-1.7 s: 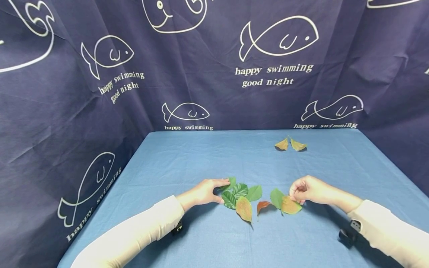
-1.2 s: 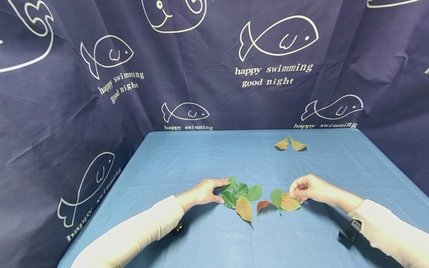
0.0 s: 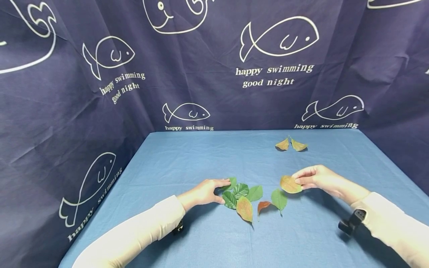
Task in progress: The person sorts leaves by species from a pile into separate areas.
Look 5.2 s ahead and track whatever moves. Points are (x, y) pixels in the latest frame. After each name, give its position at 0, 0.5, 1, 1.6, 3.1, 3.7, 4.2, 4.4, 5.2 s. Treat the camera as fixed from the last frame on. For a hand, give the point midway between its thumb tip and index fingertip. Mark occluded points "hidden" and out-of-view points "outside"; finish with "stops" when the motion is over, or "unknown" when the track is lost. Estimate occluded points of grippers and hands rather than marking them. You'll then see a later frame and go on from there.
yellow-orange leaf: (291, 185) (293, 173) (302, 164) (304, 160) (309, 153) stops
right hand: (298, 181) (303, 171) (314, 167) (315, 165) (321, 158) (319, 159) (322, 160) (323, 160) (319, 158)

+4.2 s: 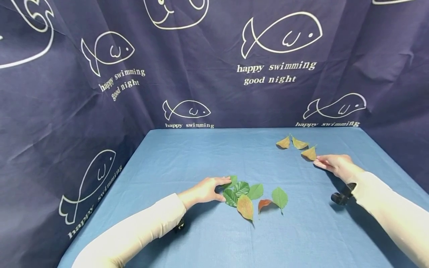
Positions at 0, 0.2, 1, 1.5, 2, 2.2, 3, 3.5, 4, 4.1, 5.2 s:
yellow-orange leaf with reddish side: (264, 203) (264, 203) (264, 203) (264, 203) (264, 203) (264, 203) (264, 203) (264, 203) (264, 203) (264, 205) (272, 190)
right hand: (323, 159) (325, 158) (321, 157) (311, 156) (302, 157) (298, 158) (278, 177) (275, 195) (273, 203) (273, 204) (276, 186)

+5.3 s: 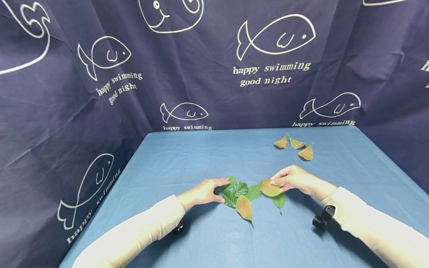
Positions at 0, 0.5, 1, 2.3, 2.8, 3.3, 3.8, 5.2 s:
yellow-orange leaf with reddish side: (271, 188) (276, 174) (279, 169) (283, 159) (284, 152) (282, 149) (279, 148) (279, 151)
right hand: (275, 184) (281, 172) (285, 167) (289, 157) (290, 151) (289, 147) (286, 147) (291, 149)

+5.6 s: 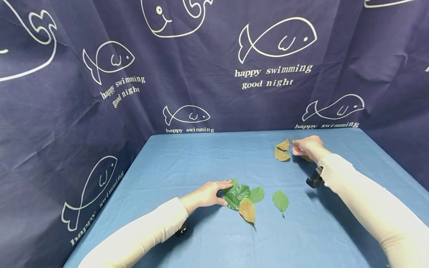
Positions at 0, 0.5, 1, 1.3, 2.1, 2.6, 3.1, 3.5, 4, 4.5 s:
right hand: (298, 144) (298, 141) (286, 146) (277, 154) (262, 177) (260, 188) (255, 206) (252, 218) (255, 222) (257, 215)

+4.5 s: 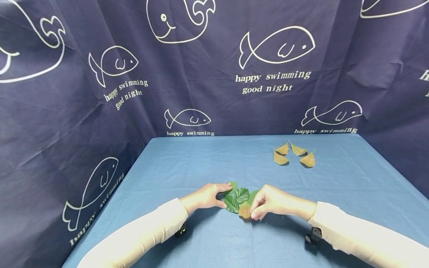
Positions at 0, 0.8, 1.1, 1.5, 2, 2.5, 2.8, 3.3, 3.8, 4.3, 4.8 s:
yellow-orange leaf: (245, 211) (246, 208) (245, 199) (250, 187) (256, 181) (268, 170) (277, 160) (285, 156) (292, 157) stops
right hand: (255, 217) (256, 207) (258, 197) (265, 186) (271, 179) (284, 169) (291, 161) (300, 156) (303, 157) (304, 159) (304, 162)

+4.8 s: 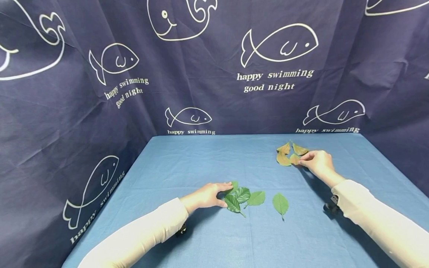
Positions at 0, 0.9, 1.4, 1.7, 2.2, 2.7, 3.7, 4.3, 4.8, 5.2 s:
right hand: (305, 162) (304, 160) (305, 158) (305, 158) (302, 158) (297, 161) (282, 185) (282, 199) stops

